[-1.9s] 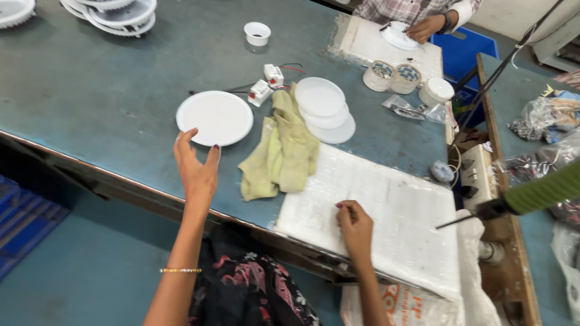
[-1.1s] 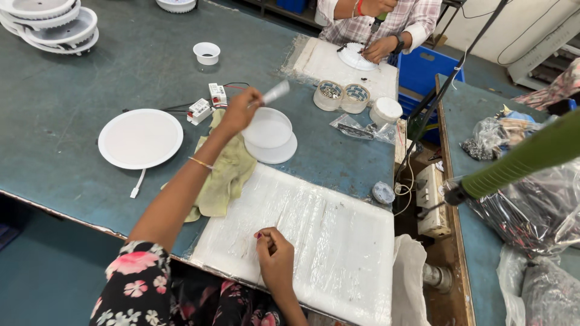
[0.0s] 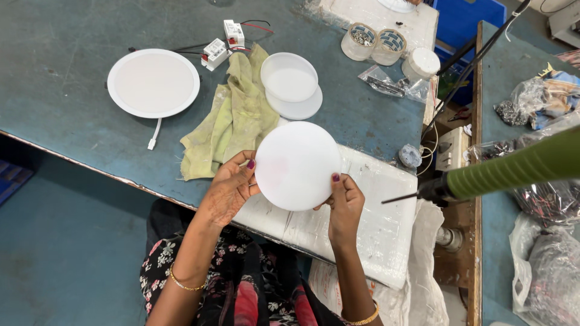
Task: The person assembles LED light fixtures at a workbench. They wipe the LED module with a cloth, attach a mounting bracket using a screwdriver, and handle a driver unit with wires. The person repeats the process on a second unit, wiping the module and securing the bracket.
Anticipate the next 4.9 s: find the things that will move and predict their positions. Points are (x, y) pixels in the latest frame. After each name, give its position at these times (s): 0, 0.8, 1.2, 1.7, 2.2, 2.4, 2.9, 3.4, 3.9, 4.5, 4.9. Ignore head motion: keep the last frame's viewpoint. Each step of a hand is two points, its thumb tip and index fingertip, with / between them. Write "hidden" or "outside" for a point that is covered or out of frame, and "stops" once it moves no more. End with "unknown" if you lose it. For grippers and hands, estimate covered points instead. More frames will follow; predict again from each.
round white diffuser cover: (298, 166) (317, 165) (300, 170) (189, 134) (178, 163) (183, 160) (232, 181) (224, 190) (224, 187) (227, 178) (225, 180)
yellow-green cloth: (231, 118) (231, 118) (231, 118) (231, 118) (229, 71) (227, 70) (229, 85) (224, 101) (223, 103) (228, 97) (216, 96)
left hand: (256, 165)/(264, 157) (265, 165)/(273, 161) (258, 151)/(268, 141) (164, 117)/(182, 114) (152, 147)/(160, 139) (161, 143)/(168, 137) (214, 167)/(214, 170) (214, 177)/(211, 180) (216, 175)/(209, 176) (216, 166)/(211, 163) (214, 167)/(208, 168)
right hand: (338, 175)/(323, 179) (368, 164)/(344, 174) (386, 159)/(342, 168) (318, 169)/(315, 165) (246, 110)/(263, 112) (259, 110)/(270, 110) (289, 187)/(284, 179) (283, 208)/(283, 195) (277, 203)/(278, 196) (299, 159)/(292, 156) (280, 178)/(279, 174)

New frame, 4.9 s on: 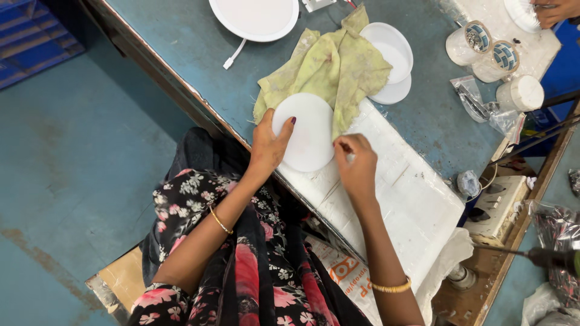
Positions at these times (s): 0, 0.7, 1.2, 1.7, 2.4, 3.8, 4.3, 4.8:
round white diffuser cover: (304, 132) (293, 118) (335, 38) (346, 34) (356, 41) (375, 59) stops
yellow-green cloth: (326, 72) (335, 61) (296, 82) (319, 94) (319, 94) (353, 94) (352, 84) (366, 98)
round white LED light housing: (526, 12) (526, 12) (526, 12) (526, 12) (526, 12) (286, 104) (308, 130) (316, 140)
left hand: (293, 119)/(285, 118) (267, 108)/(271, 102) (322, 48)/(314, 29) (342, 28)/(324, 10) (390, 46)/(382, 52) (246, 68)/(254, 79) (284, 93)/(284, 110) (297, 110)/(287, 117)
right hand: (335, 147)/(335, 144) (343, 124)/(348, 104) (323, 131)/(325, 95) (352, 109)/(346, 101) (361, 108)/(368, 101) (359, 122)/(358, 116) (343, 117)/(351, 108) (340, 137)/(350, 135)

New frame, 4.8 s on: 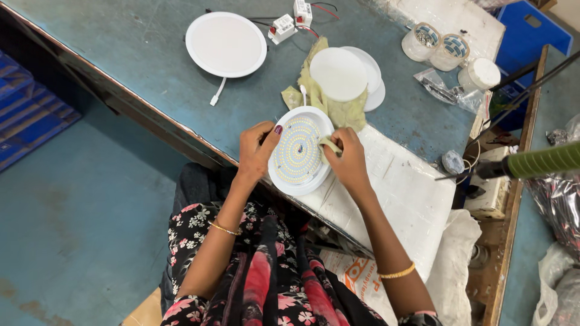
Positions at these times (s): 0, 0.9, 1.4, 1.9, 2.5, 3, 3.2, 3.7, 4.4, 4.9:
round white diffuser cover: (339, 73) (339, 73) (339, 73) (339, 73) (336, 73) (327, 60) (317, 55) stops
round white diffuser cover: (369, 69) (369, 69) (369, 69) (369, 69) (369, 69) (369, 69) (369, 69) (370, 49) (373, 126) (365, 185)
yellow-green cloth: (333, 104) (303, 107) stops
round white LED light housing: (301, 150) (255, 136) (340, 181) (337, 183) (337, 183) (337, 184) (338, 184) (340, 184) (346, 185) (346, 185)
left hand: (280, 129)/(273, 137) (199, 113)/(212, 120) (308, 141)/(312, 157) (316, 144)/(316, 149) (329, 82)/(305, 39) (315, 56)/(294, 41) (297, 44)/(282, 13) (364, 64)/(367, 59) (298, 96)/(315, 94) (317, 179)/(318, 179)
right hand: (325, 146)/(334, 142) (322, 152)/(317, 139) (376, 208)/(373, 197) (366, 205)/(367, 207) (374, 199)/(367, 205) (375, 198)/(367, 203) (374, 197)/(367, 202) (374, 197)/(367, 203) (378, 197)/(377, 195) (373, 201)/(387, 181)

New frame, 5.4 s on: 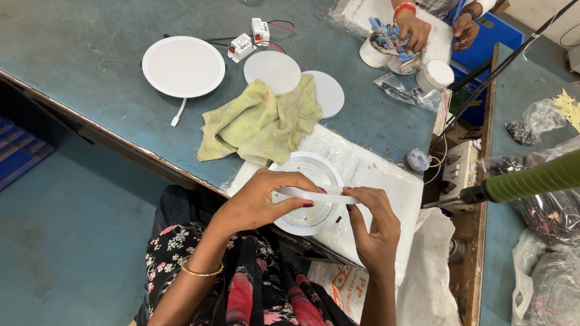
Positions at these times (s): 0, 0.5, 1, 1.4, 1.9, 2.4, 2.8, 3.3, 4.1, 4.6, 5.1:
round white diffuser cover: (316, 195) (314, 195) (311, 192) (333, 203) (341, 234) (313, 230) (311, 229) (313, 227) (321, 189) (314, 188) (309, 183)
round white LED light housing: (304, 190) (304, 190) (304, 190) (304, 190) (317, 191) (314, 193) (319, 202) (317, 197) (319, 181) (314, 179) (311, 180)
left hand: (305, 206)/(314, 196) (298, 205)/(306, 194) (297, 200)/(302, 189) (280, 169)/(278, 155) (303, 179)/(295, 169) (319, 212)/(329, 181) (317, 214)/(339, 195) (326, 220)/(338, 194) (326, 206)/(335, 169) (315, 180)/(322, 157) (292, 160)/(298, 151)
right hand: (348, 207)/(349, 193) (342, 208)/(345, 196) (340, 208)/(344, 196) (363, 221)/(362, 210) (381, 251)/(379, 242) (344, 244)/(341, 237) (341, 244)/(338, 235) (344, 235)/(342, 229) (335, 200)/(350, 188) (336, 193)/(361, 178) (336, 202)/(343, 185)

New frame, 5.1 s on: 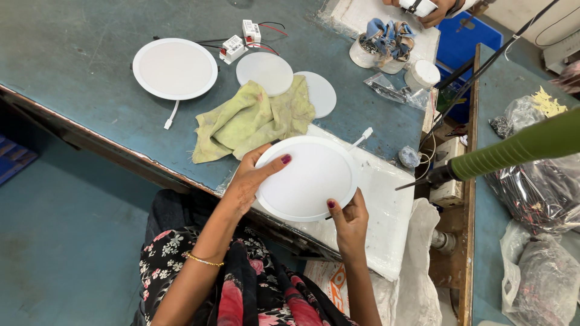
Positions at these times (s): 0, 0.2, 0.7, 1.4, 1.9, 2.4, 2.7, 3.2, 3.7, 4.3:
round white diffuser cover: (306, 179) (305, 184) (307, 220) (305, 222) (301, 223) stops
round white LED light housing: (306, 178) (305, 182) (306, 211) (304, 210) stops
left hand: (287, 159)/(291, 151) (295, 173)/(296, 153) (304, 224)/(312, 183) (303, 228)/(304, 176) (299, 225)/(298, 180) (307, 222)/(301, 173) (303, 222)/(295, 175) (307, 220)/(296, 177) (299, 218)/(301, 185) (301, 220)/(314, 188)
right hand: (330, 200)/(337, 183) (330, 200)/(346, 176) (313, 218)/(317, 197) (322, 178)/(324, 202) (318, 178)/(322, 201) (321, 172)/(325, 195) (320, 175)/(323, 197) stops

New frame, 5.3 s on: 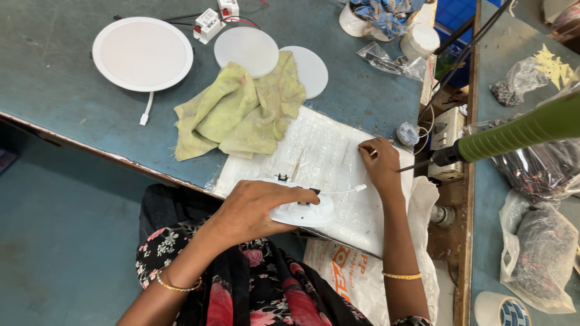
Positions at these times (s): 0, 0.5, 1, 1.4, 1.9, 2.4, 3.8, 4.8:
round white diffuser cover: (297, 217) (304, 221) (303, 219) (314, 217) (318, 211) (318, 207) (312, 206) (315, 186)
round white LED light housing: (295, 205) (300, 208) (300, 210) (311, 208) (315, 203) (315, 198) (310, 197) (312, 181)
green electric screwdriver: (517, 136) (517, 136) (517, 136) (517, 136) (481, 143) (494, 161) (476, 216) (505, 167)
small metal screw: (372, 152) (348, 168) (322, 217) (330, 213) (324, 208) (322, 204) (323, 203) hidden
left hand: (298, 226)/(311, 199) (302, 226)/(316, 199) (314, 220)/(326, 196) (318, 219)/(338, 189) (322, 217)/(337, 185) (319, 213)/(332, 186) (325, 216)/(335, 182) (324, 195)/(334, 161)
right hand: (361, 149)/(362, 145) (349, 168)/(348, 164) (329, 223)/(326, 215) (337, 216)/(337, 209) (392, 171)/(394, 153) (530, 141)/(527, 137) (576, 232)/(546, 228) outside/(542, 171)

